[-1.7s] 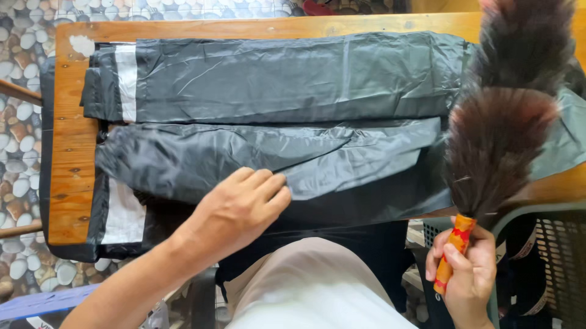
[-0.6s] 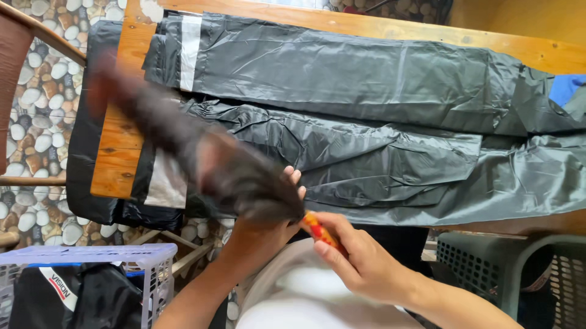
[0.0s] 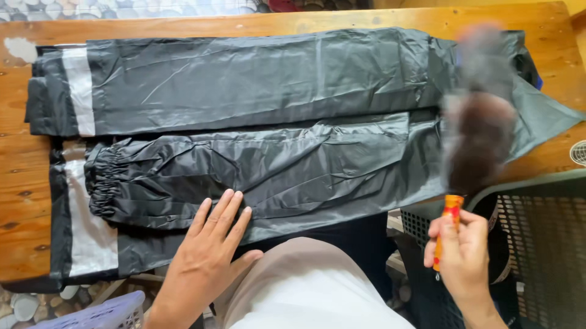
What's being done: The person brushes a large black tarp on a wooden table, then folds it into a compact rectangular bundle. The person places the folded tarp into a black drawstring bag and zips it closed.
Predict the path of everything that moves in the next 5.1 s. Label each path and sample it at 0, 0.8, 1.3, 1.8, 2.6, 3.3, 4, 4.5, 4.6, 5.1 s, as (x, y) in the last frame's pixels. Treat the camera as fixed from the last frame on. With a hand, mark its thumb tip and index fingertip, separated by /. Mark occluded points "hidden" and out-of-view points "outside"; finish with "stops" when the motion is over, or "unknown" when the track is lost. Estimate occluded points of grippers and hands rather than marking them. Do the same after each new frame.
black raincoat-like tarp with reflective stripe: (284, 137) (303, 138) (295, 130) (294, 132) (299, 131) (277, 137) (287, 131) (264, 137) (257, 140) (281, 142)
feather duster with orange handle: (476, 137) (429, 138) (502, 114) (531, 114) (514, 112) (502, 108) (190, 154) (356, 122) (474, 123) (356, 130)
left hand: (263, 250)/(247, 208) (254, 233)/(246, 184) (257, 76)/(248, 48) (260, 50)/(256, 46) (279, 42)/(275, 31) (303, 212)/(295, 180) (252, 224)/(229, 205) (250, 220)/(227, 189) (250, 216)/(228, 183) (234, 193)/(242, 171)
right hand: (441, 223)/(446, 218) (424, 236)/(426, 222) (472, 220)/(470, 210) (481, 216)/(480, 208) (471, 214)/(470, 205) (446, 228)/(453, 213) (288, 260)/(281, 211) (391, 228)/(400, 188) (456, 213)/(470, 190) (404, 233)/(408, 193)

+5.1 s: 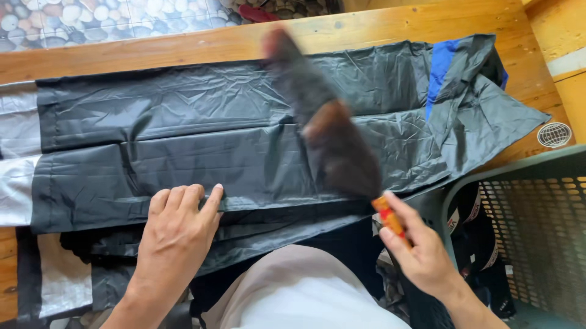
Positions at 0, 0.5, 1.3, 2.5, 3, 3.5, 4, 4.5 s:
black raincoat-like tarp with reflective stripe: (256, 155) (264, 147) (304, 139) (287, 133) (282, 133) (277, 133) (272, 133) (271, 136)
feather duster with orange handle: (331, 135) (495, 97) (261, 166) (264, 192) (365, 167) (161, 223) (169, 219) (185, 254)
left hand: (213, 211)/(219, 189) (188, 100)/(178, 94) (118, 159)/(93, 128) (156, 108)/(151, 114) unknown
right hand: (386, 234)/(387, 194) (442, 223)/(462, 184) (328, 262)/(323, 220) (370, 280)/(360, 241) (382, 278)/(390, 234) (248, 311)/(236, 262) (250, 303)/(236, 260) (292, 313)/(276, 270)

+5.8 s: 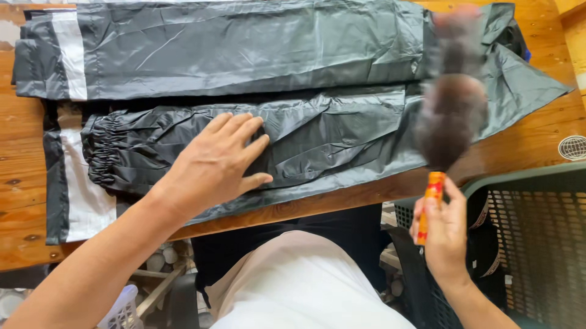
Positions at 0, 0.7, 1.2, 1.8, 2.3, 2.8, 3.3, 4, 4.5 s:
black raincoat-like tarp with reflective stripe: (288, 101) (298, 105) (297, 106) (309, 103) (307, 108) (310, 106) (308, 102) (298, 103) (294, 105)
feather duster with orange handle: (451, 114) (461, 102) (472, 92) (245, 146) (455, 93) (425, 95) (406, 98) (383, 99) (468, 88)
left hand: (271, 178)/(263, 137) (258, 165)/(259, 168) (224, 20)/(214, 40) (182, 80)/(178, 52) (216, 166)/(206, 143) (198, 160)/(198, 160) (157, 51)/(144, 44) (221, 192)/(201, 158) (245, 186)/(249, 203)
right hand: (427, 203)/(437, 179) (434, 201)/(443, 177) (435, 204)/(448, 177) (321, 242)/(316, 200) (414, 197)/(428, 172) (406, 202)/(416, 174) (392, 214)/(404, 180) (361, 213)/(377, 179) (438, 185)/(455, 158)

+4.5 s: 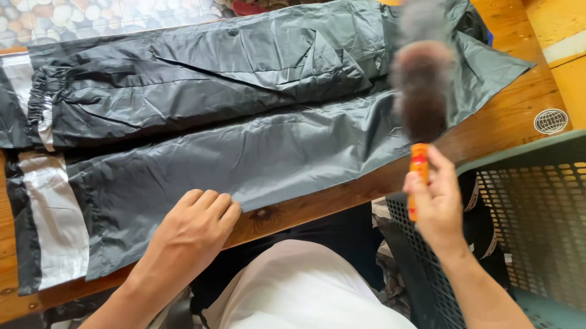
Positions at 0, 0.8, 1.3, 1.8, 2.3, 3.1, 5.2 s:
black raincoat-like tarp with reflective stripe: (256, 119) (265, 64) (247, 76) (237, 74) (239, 75) (251, 92) (243, 93)
feather duster with orange handle: (423, 82) (553, 32) (340, 71) (475, 32) (501, 23) (500, 25) hidden
left hand: (217, 207)/(223, 224) (147, 21)/(123, 17) (147, 40)/(137, 34) (150, 43)/(137, 39) (145, 49)/(134, 46) (162, 64)/(151, 61) outside
right hand: (412, 179)/(426, 150) (490, 138)/(513, 116) (374, 195)/(384, 154) (467, 118)/(488, 89) (468, 74)/(496, 50) (368, 52)/(373, 26) unknown

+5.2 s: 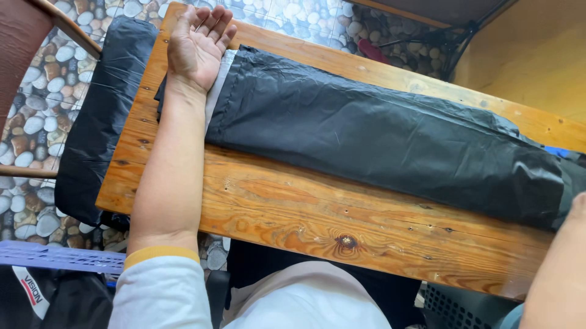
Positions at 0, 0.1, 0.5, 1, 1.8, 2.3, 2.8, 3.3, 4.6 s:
black raincoat-like tarp with reflective stripe: (375, 133) (375, 133) (375, 134) (372, 131) (375, 135) (373, 134) (382, 136) (414, 152) (433, 150)
left hand: (190, 10)/(205, 13) (191, 9)/(205, 11) (194, 7)/(206, 9) outside (199, 124)/(198, 129) (237, 105)/(188, 93) (236, 128)/(207, 86) (249, 142)/(268, 114) (337, 126)/(327, 95)

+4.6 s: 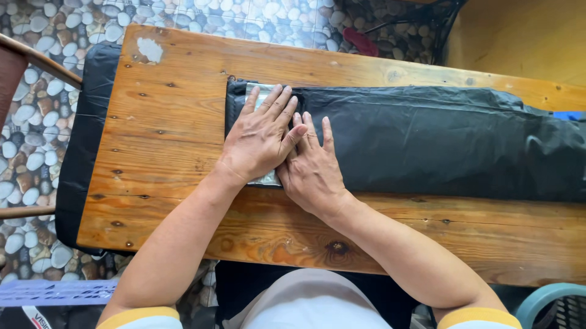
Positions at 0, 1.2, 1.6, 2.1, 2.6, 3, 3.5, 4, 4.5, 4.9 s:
black raincoat-like tarp with reflective stripe: (412, 142) (438, 146) (423, 145) (416, 143) (416, 143) (422, 143) (425, 144) (429, 142) (443, 144) (442, 142)
left hand: (308, 130)/(296, 98) (310, 134)/(295, 98) (312, 134)/(298, 98) (300, 121)/(297, 83) (291, 118)/(290, 78) (256, 138)/(228, 132) (252, 165)/(231, 152) (297, 169)/(259, 150) (300, 171)/(268, 147) (296, 172)/(278, 162)
right hand: (272, 162)/(278, 127) (323, 144)/(331, 106) (311, 157)/(318, 120) (302, 167)/(301, 127) (298, 172)/(290, 143) (300, 173)/(292, 144) (299, 173)/(289, 143) (298, 171)/(290, 140) (303, 165)/(296, 135) (305, 164)/(299, 131)

